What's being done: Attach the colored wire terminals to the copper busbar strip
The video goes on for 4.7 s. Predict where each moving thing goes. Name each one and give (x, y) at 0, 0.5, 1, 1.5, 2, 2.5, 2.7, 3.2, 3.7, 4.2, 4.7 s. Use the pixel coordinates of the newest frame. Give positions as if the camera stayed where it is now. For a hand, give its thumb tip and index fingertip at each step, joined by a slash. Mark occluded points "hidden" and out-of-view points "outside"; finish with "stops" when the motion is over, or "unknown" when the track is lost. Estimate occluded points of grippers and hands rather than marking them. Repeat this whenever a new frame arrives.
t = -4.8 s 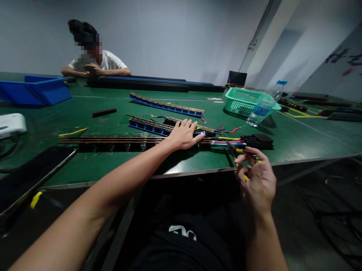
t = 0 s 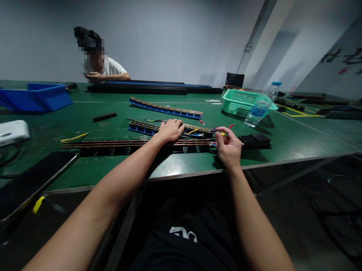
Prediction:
yellow-handled pliers: (221, 134) (225, 137) (234, 148) (236, 157) (220, 154) (234, 155) (235, 159) (239, 142) (229, 143) (228, 141) (224, 139)
black connector block with colored wires: (256, 141) (256, 141) (256, 141) (256, 141) (261, 133) (259, 142) (260, 145) stops
right hand: (215, 133)/(216, 130) (238, 131)/(232, 132) (224, 161)/(240, 143) (230, 166)/(243, 151) (212, 166)/(203, 158) (235, 147)/(233, 150) (239, 148)/(235, 151) (242, 146)/(242, 132) (241, 138)/(235, 133) (241, 137)/(231, 131) (228, 140)/(223, 134)

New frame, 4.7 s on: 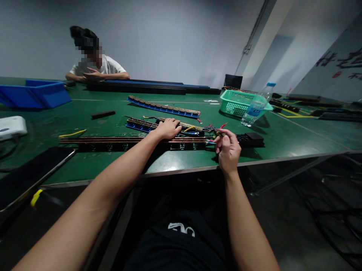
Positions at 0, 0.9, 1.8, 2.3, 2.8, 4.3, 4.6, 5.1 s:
yellow-handled pliers: (219, 136) (199, 136) (204, 137) (199, 137) (183, 138) (210, 151) (211, 152) (219, 156)
black connector block with colored wires: (251, 140) (251, 140) (251, 140) (251, 140) (251, 140) (250, 132) (249, 135) (245, 142)
right hand: (223, 136)/(218, 131) (196, 139)/(205, 124) (205, 143)/(212, 134) (207, 135)/(209, 127) (175, 150)/(174, 143) (206, 161)/(195, 149) (206, 167)/(198, 152) (219, 153)/(227, 151)

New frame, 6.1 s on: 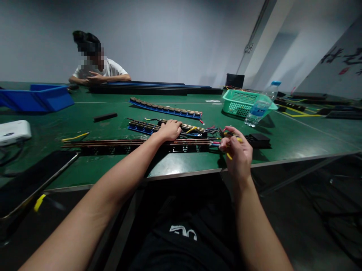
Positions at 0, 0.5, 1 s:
yellow-handled pliers: (228, 140) (223, 141) (214, 145)
right hand: (232, 137)/(227, 128) (233, 135)/(225, 127) (206, 144)/(204, 138)

